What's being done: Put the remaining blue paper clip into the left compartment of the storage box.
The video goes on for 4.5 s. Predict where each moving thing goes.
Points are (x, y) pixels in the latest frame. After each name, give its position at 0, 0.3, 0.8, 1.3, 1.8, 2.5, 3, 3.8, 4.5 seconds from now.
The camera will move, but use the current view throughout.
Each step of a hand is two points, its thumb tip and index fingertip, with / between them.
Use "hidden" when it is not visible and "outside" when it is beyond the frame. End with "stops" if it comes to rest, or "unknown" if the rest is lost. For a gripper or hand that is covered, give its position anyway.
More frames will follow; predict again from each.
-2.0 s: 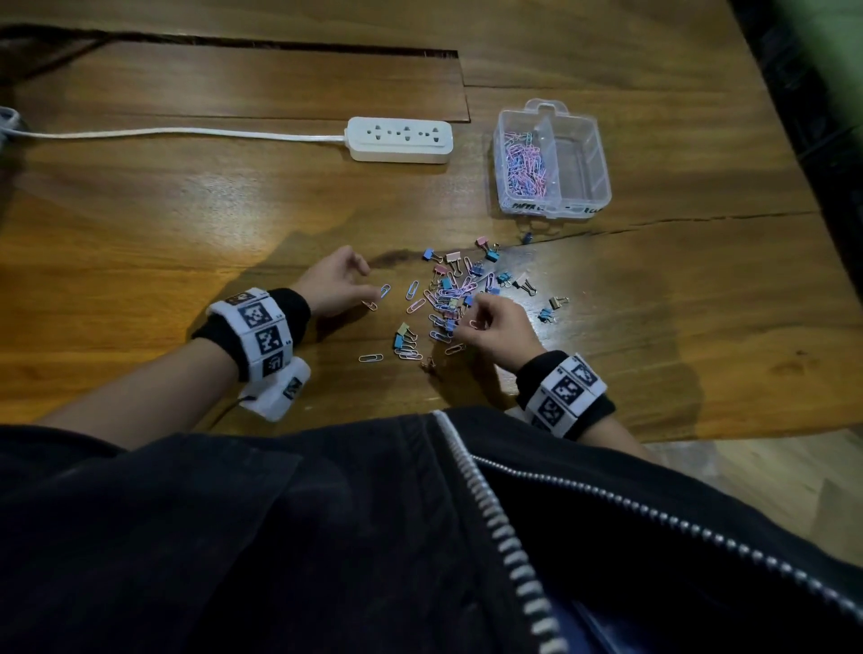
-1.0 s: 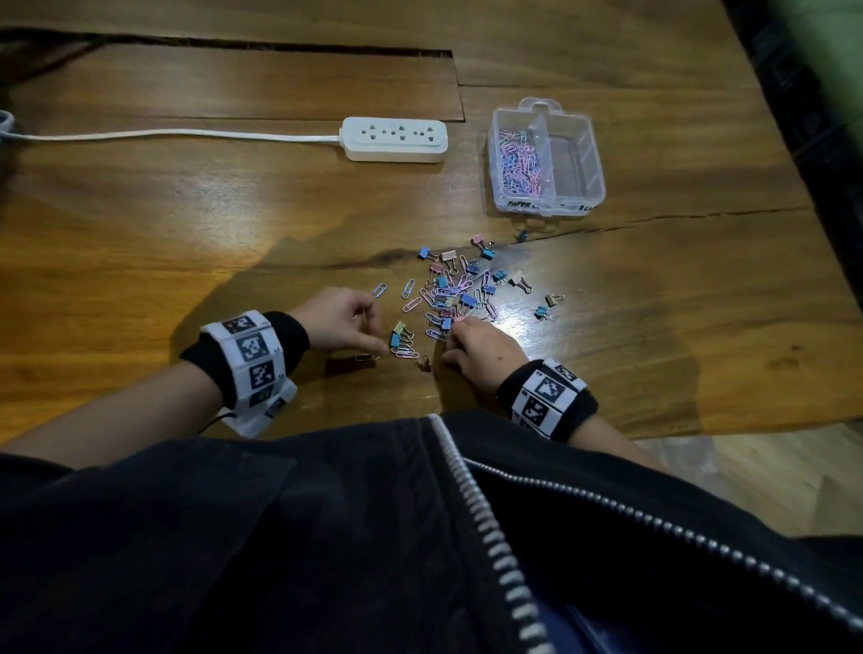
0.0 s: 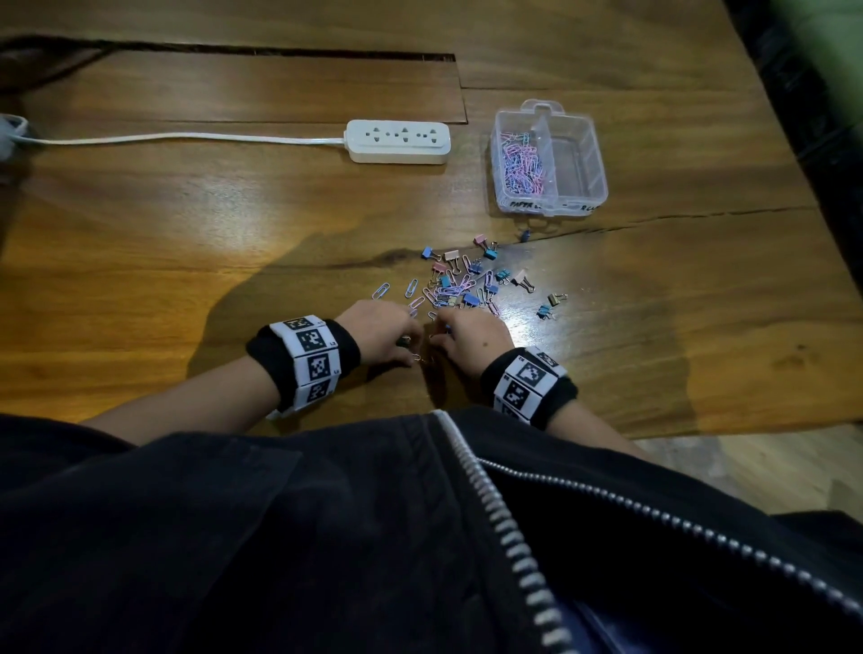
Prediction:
left hand: (421, 355)/(418, 338) (414, 321)/(407, 333) (378, 257)/(371, 279) (398, 278)/(390, 292) (412, 262)/(411, 275) (414, 274)/(410, 285) (445, 319)/(435, 301) (464, 313)/(448, 309) (442, 347)/(442, 345)
right hand: (432, 329)/(439, 323) (447, 310)/(445, 320) (429, 310)/(439, 313) (433, 322)/(435, 307) (451, 312)/(442, 304) (428, 299)/(434, 288) (482, 267)/(495, 261) (478, 341)/(493, 331) (506, 319)/(516, 314)

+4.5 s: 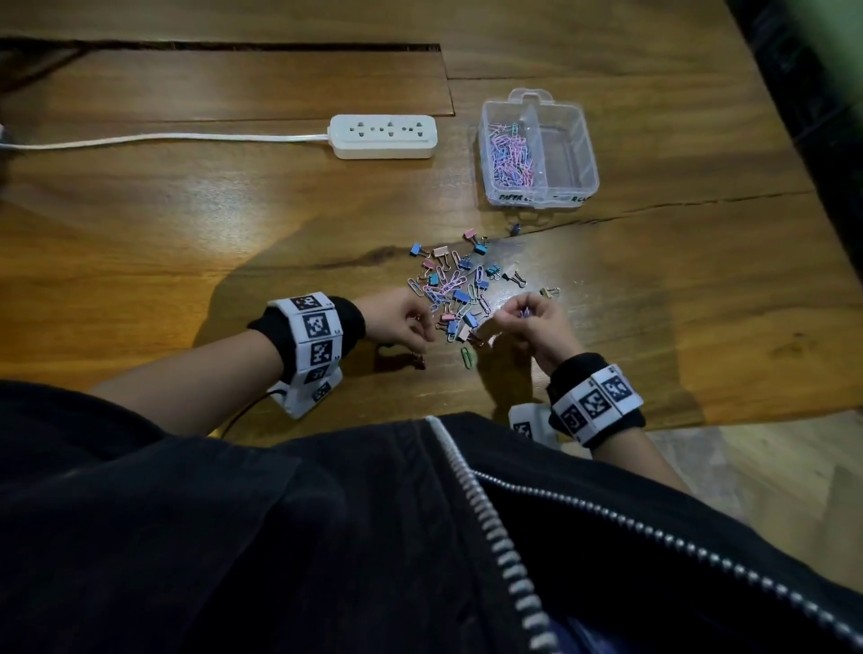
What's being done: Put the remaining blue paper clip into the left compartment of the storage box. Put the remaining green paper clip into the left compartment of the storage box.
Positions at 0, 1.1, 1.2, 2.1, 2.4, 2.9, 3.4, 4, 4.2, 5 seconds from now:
bunch of pastel paper clips: hidden hidden hidden (399, 262) (436, 198) (515, 146) hidden hidden hidden hidden
left hand: (432, 346)/(433, 344) (444, 307)/(439, 296) (448, 307)/(446, 296) (412, 247)/(418, 254) (446, 173)/(462, 186) (508, 43)/(513, 109) (427, 252)/(439, 240) (457, 283)/(452, 264) (457, 276)/(457, 266) (449, 284)/(431, 273)
right hand: (496, 315)/(506, 311) (491, 281)/(494, 269) (490, 277)/(488, 261) (460, 314)/(462, 316) (512, 231)/(508, 220) (547, 120)/(543, 124) (513, 233)/(506, 224) (475, 273)/(481, 269) (492, 270)/(492, 269) (476, 284)/(493, 291)

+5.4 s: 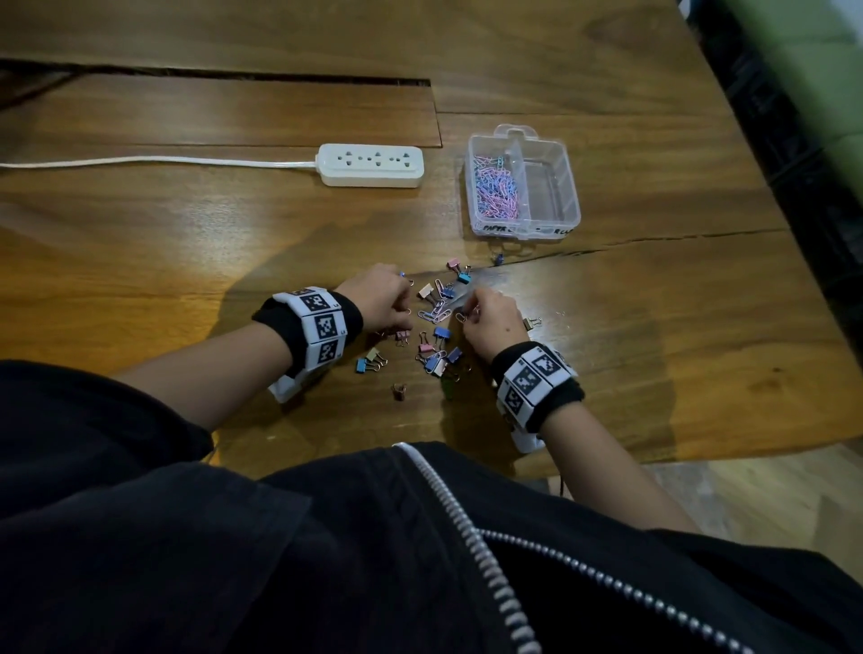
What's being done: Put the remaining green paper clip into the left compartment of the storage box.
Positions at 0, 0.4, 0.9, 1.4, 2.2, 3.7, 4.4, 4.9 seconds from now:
left hand: (418, 316)/(403, 304) (414, 304)/(401, 317) (414, 300)/(404, 305) (427, 294)/(414, 307) (406, 321)/(393, 319) (390, 337)/(384, 336) (384, 309)/(390, 305) (451, 303)/(458, 285)
right hand: (475, 314)/(466, 304) (473, 322)/(474, 307) (487, 312)/(481, 301) (472, 307)/(452, 298) (448, 312)/(447, 307) (480, 255)/(476, 262) (450, 292)/(450, 291) (468, 310)/(475, 305)

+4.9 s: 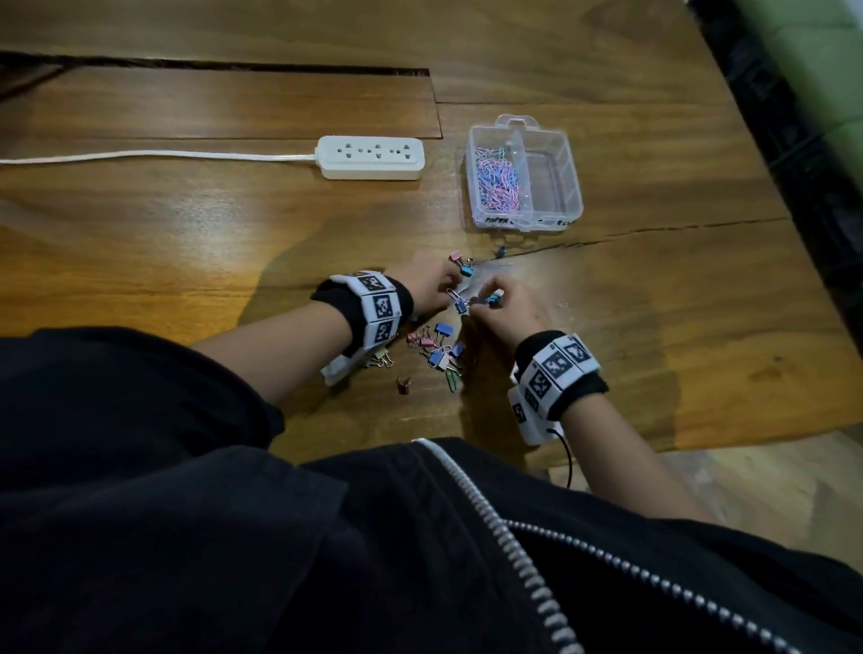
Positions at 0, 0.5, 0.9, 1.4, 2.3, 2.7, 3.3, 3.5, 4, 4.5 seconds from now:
left hand: (454, 296)/(460, 277) (453, 288)/(448, 296) (429, 304)/(428, 299) (445, 364)/(442, 347) (417, 322)/(402, 321) (433, 310)/(438, 306) (412, 294)/(407, 277) (407, 297)/(413, 286) (506, 160)/(510, 185) (515, 118)/(506, 141)
right hand: (470, 302)/(477, 298) (475, 305)/(481, 296) (481, 334)/(480, 326) (442, 368)/(453, 353) (451, 352)/(458, 352) (474, 337)/(462, 318) (439, 364)/(429, 341) (448, 360)/(444, 357) (528, 194)/(533, 197) (539, 153)/(525, 143)

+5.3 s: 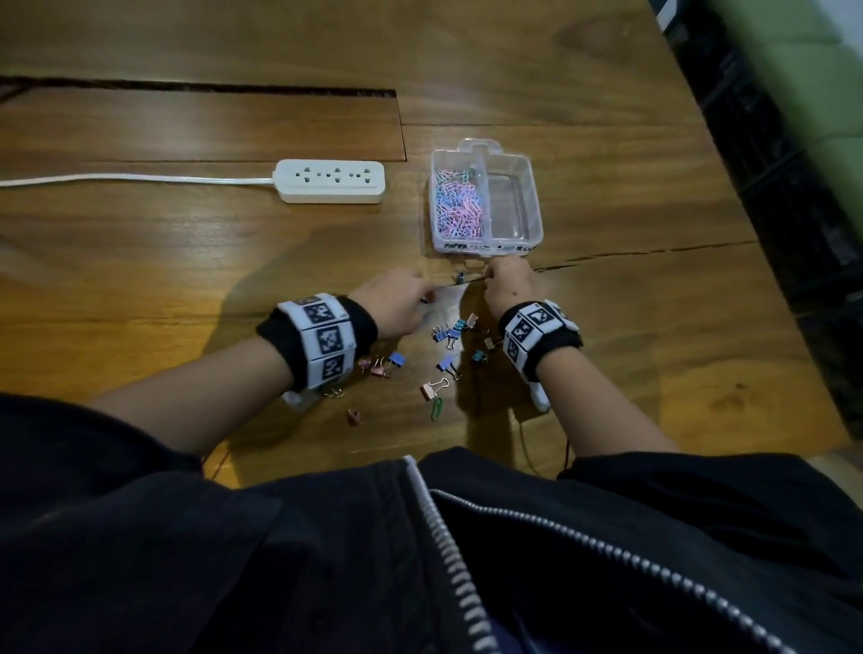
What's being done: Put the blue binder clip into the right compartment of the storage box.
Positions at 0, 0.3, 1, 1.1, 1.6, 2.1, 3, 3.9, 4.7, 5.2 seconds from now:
left hand: (428, 304)/(434, 295) (459, 293)/(466, 292) (305, 387)/(335, 307) (307, 405)/(333, 321) (351, 433)/(361, 340) (381, 420)/(380, 343) (398, 403)/(407, 340) (403, 338)/(408, 329) (406, 330)/(411, 328) (405, 337)/(414, 334)
right hand: (495, 274)/(490, 275) (489, 307)/(491, 302) (492, 343)/(490, 308) (482, 373)/(489, 328) (449, 420)/(453, 373) (441, 410)/(446, 392) (447, 399)/(468, 334) (441, 364)/(441, 325) (466, 330)/(465, 326) (524, 215)/(528, 208)

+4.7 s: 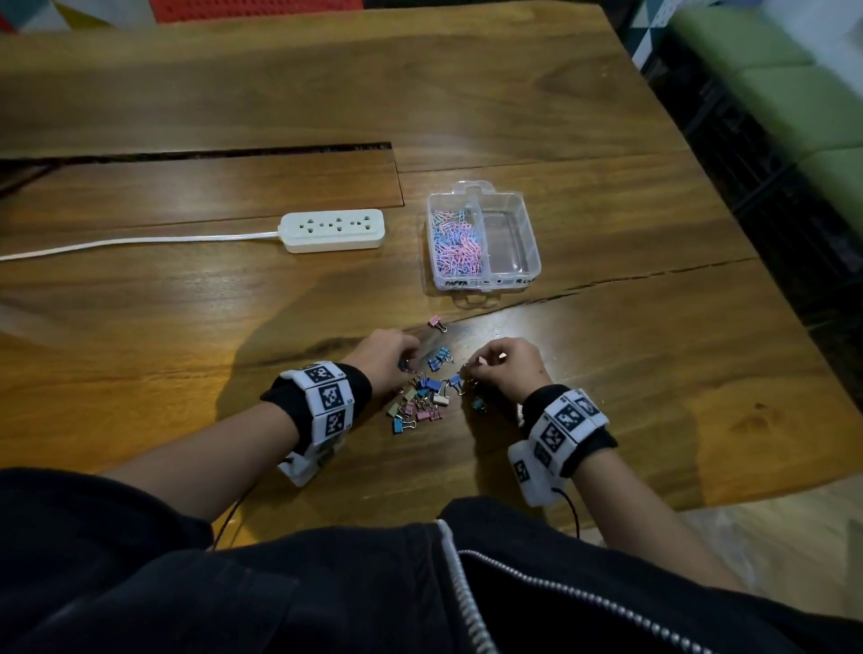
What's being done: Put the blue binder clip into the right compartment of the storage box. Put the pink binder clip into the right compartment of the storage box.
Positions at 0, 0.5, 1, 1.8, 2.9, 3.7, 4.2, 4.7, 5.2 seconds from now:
bunch of colored binder clips: hidden hidden hidden hidden hidden (454, 391) (454, 391) (446, 391) (465, 373)
left hand: (412, 369)/(417, 367) (411, 376)/(420, 373) (526, 251)/(526, 238) (384, 378)/(395, 350) (439, 371)/(447, 364) (467, 327)/(467, 320) (526, 246)/(527, 250) (430, 404)/(431, 366) (429, 404)/(436, 377)
right hand: (472, 365)/(471, 361) (520, 249)/(524, 241) (541, 305)/(536, 296) (445, 359)/(427, 316) (474, 366)/(472, 360) (529, 278)/(525, 271) (534, 307)/(527, 301) (440, 419)/(434, 365) (461, 383)/(452, 359)

